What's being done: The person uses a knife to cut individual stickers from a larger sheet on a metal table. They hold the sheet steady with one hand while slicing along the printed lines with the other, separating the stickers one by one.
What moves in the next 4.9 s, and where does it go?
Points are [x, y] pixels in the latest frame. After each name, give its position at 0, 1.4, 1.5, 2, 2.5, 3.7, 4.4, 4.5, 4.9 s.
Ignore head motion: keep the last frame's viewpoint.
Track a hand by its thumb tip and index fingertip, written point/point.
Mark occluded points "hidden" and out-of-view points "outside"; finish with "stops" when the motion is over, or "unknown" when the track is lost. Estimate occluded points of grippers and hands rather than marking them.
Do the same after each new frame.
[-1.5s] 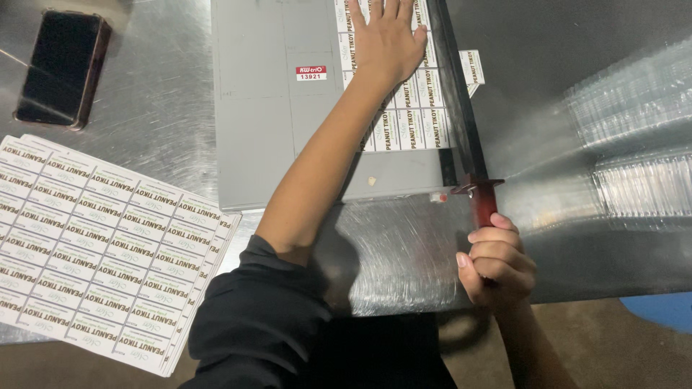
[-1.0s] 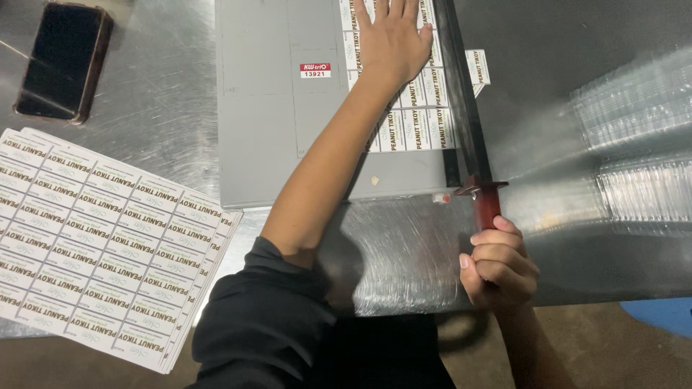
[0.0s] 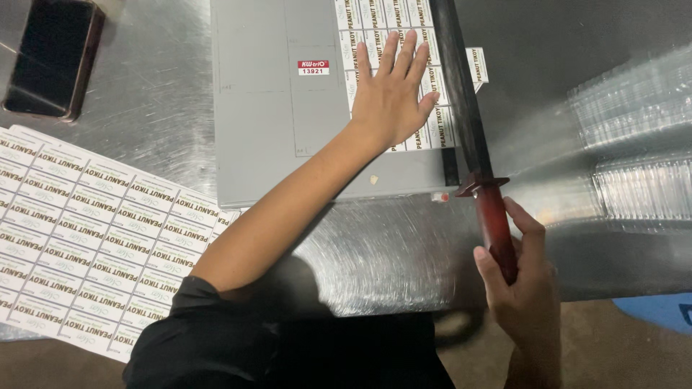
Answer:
paper cutter blade arm with red handle: [476, 155] [467, 155] [465, 162] [531, 132] [531, 128] hidden [591, 50] [585, 52] [575, 67]
white printed sticker sheet: [398, 67] [397, 67] [396, 69] [392, 63] [394, 54] [421, 65] [421, 59] stops
left hand: [434, 94]/[421, 44] [435, 94]/[423, 43] [436, 96]/[424, 44] [422, 98]/[414, 43] [426, 89]/[416, 35] [429, 76]/[411, 18] unknown
right hand: [482, 246]/[511, 204] [467, 252]/[499, 213] [466, 252]/[497, 213] [557, 253]/[574, 191] [463, 148]/[474, 116] outside outside/[663, 123] outside/[657, 140] [670, 155]/[648, 166]

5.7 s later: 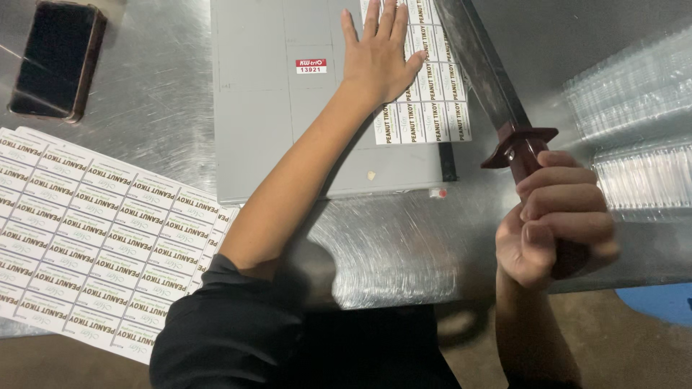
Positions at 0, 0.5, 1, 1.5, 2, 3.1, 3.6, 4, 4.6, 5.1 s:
paper cutter blade arm with red handle: [507, 113] [495, 130] [486, 141] [479, 147] [471, 153] [522, 119] [522, 119] [522, 119] [636, 5] [589, 31]
white printed sticker sheet: [415, 59] [416, 61] [417, 63] [413, 64] [408, 63] [400, 60] [402, 64] [411, 73] [420, 75] [430, 56]
pile of cut stickers: [476, 68] [476, 68] [476, 68] [476, 68] [476, 68] [476, 68] [465, 83] [498, 82] [511, 79] [511, 79]
left hand: [422, 54]/[399, 4] [423, 54]/[400, 1] [424, 54]/[402, 0] [424, 52]/[401, 0] [424, 51]/[402, 0] [384, 51]/outside [384, 66]/outside [392, 77]/[378, 4] [405, 87]/[387, 8] [415, 63]/outside
right hand: [541, 217]/[541, 224] [517, 237]/[518, 238] [490, 245]/[495, 249] [473, 246]/[484, 254] [460, 246]/[470, 257] [438, 103]/[453, 54] [492, 143]/[469, 114] [545, 109]/[504, 109] outside outside/[673, 111]

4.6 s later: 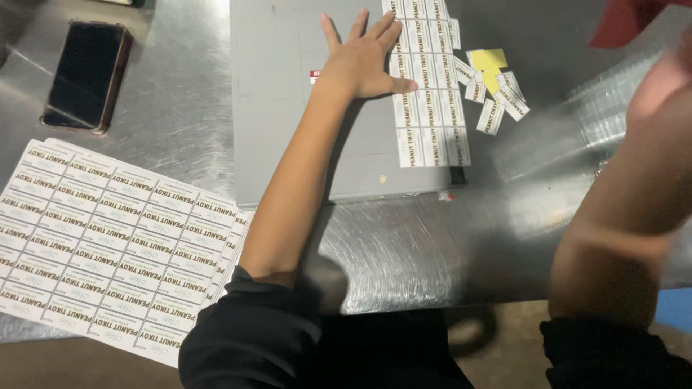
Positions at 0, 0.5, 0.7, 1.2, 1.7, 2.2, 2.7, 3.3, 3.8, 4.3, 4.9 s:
paper cutter blade arm with red handle: [627, 16] [580, 40] [577, 46] [550, 82] [515, 121] [502, 138] [491, 146] [477, 158] [506, 139] [514, 135] [514, 135]
white printed sticker sheet: [425, 84] [435, 66] [435, 68] [435, 68] [436, 67] [437, 67] [436, 66] [433, 63] [420, 67] [418, 68] [413, 66]
left hand: [410, 95]/[393, 22] [420, 73]/[402, 1] [420, 73]/outside [419, 72]/[403, 0] [422, 73]/outside [424, 73]/outside [424, 77]/outside [426, 79]/[410, 2] [411, 91]/[395, 1] [406, 93]/[388, 2] [404, 94]/[385, 3]
right hand: outside/[683, 50] outside/[663, 113] outside/[655, 123] [630, 165]/[609, 175] [557, 217]/[553, 223] [517, 236]/[521, 241] [494, 241]/[501, 248] [456, 251]/[471, 259] [502, 258]/[558, 199] [442, 183]/[454, 124] [451, 106]/[463, 67]

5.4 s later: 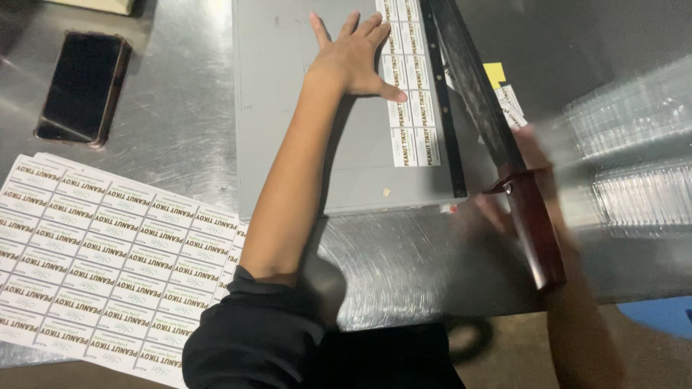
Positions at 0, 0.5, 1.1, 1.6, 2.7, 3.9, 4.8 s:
paper cutter blade arm with red handle: [502, 148] [502, 148] [638, 51] [605, 33] [522, 116] [488, 158] [481, 165]
white printed sticker sheet: [405, 83] [407, 81] [411, 83] [438, 77] [440, 77] [438, 77] [434, 76]
left hand: [396, 110]/[383, 23] [397, 111]/[382, 23] [405, 115]/[388, 29] [432, 101]/[410, 17] [433, 97]/[412, 12] [426, 88]/[415, 12] [428, 104]/[416, 16]
right hand: [499, 168]/[513, 132] [471, 101]/[475, 65] [656, 130]/[648, 120] outside/[667, 82] [581, 207]/[577, 218] [496, 256]/[503, 263] [471, 258]/[487, 272]

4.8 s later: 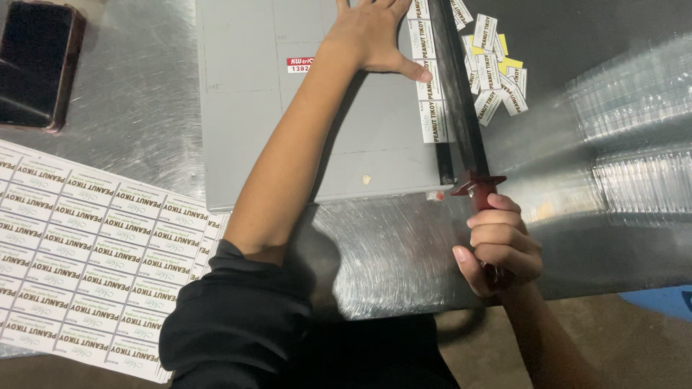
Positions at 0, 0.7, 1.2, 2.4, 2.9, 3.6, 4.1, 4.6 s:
paper cutter blade arm with red handle: [472, 151] [465, 153] [507, 120] [507, 120] [507, 120] [506, 118] [494, 127] [488, 132]
white printed sticker sheet: [425, 59] [422, 57] [391, 60] [347, 46] [348, 55] [343, 17] [340, 10] [341, 10]
pile of cut stickers: [494, 71] [494, 71] [494, 71] [500, 63] [508, 49] [521, 54] stops
left hand: [419, 89]/outside [414, 92]/outside [388, 93]/outside [374, 74]/[372, 43] [384, 93]/[378, 50] [409, 52]/[403, 14] [407, 44]/[402, 9] [407, 42]/[402, 7]
right hand: [462, 247]/[478, 261] [459, 250]/[472, 242] [453, 180]/[473, 128] [438, 58]/[444, 29] [480, 103]/[504, 52] [519, 207]/[523, 195] [505, 217]/[511, 209] [499, 221]/[505, 215]

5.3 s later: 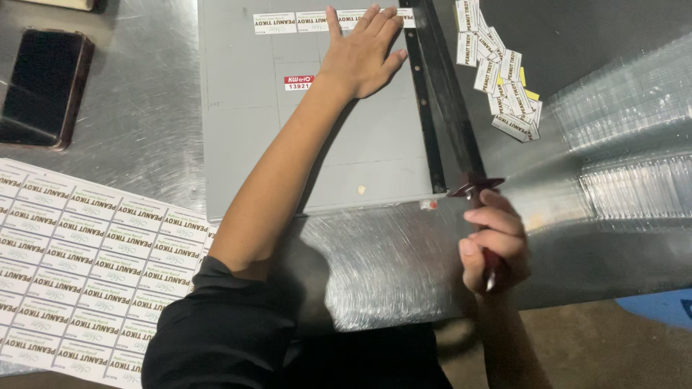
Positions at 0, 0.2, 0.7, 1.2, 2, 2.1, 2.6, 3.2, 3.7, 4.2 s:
paper cutter blade arm with red handle: [467, 153] [474, 148] [512, 99] [513, 105] [497, 126] [495, 128] [486, 139] [511, 102] [509, 106] [494, 127]
white printed sticker sheet: [334, 21] [332, 21] [356, 21] [344, 33] [358, 18] [358, 18] [356, 16] [356, 16] [375, 13] [377, 12]
left hand: [400, 52]/[395, 19] [398, 55]/[394, 18] [372, 41]/[360, 15] [349, 47]/[344, 34] [382, 44]/[375, 11] [381, 44]/[375, 11] [381, 41]/[374, 10] [375, 43]/[368, 12] [397, 47]/[390, 9] [407, 47]/[400, 10]
right hand: [475, 238]/[481, 235] [502, 234]/[501, 222] [569, 174]/[576, 160] [554, 180]/[567, 169] [521, 212]/[536, 204] [517, 214]/[533, 204] [499, 225]/[511, 217] [576, 209]/[567, 167] [546, 187]/[559, 177] [512, 206]/[525, 198]

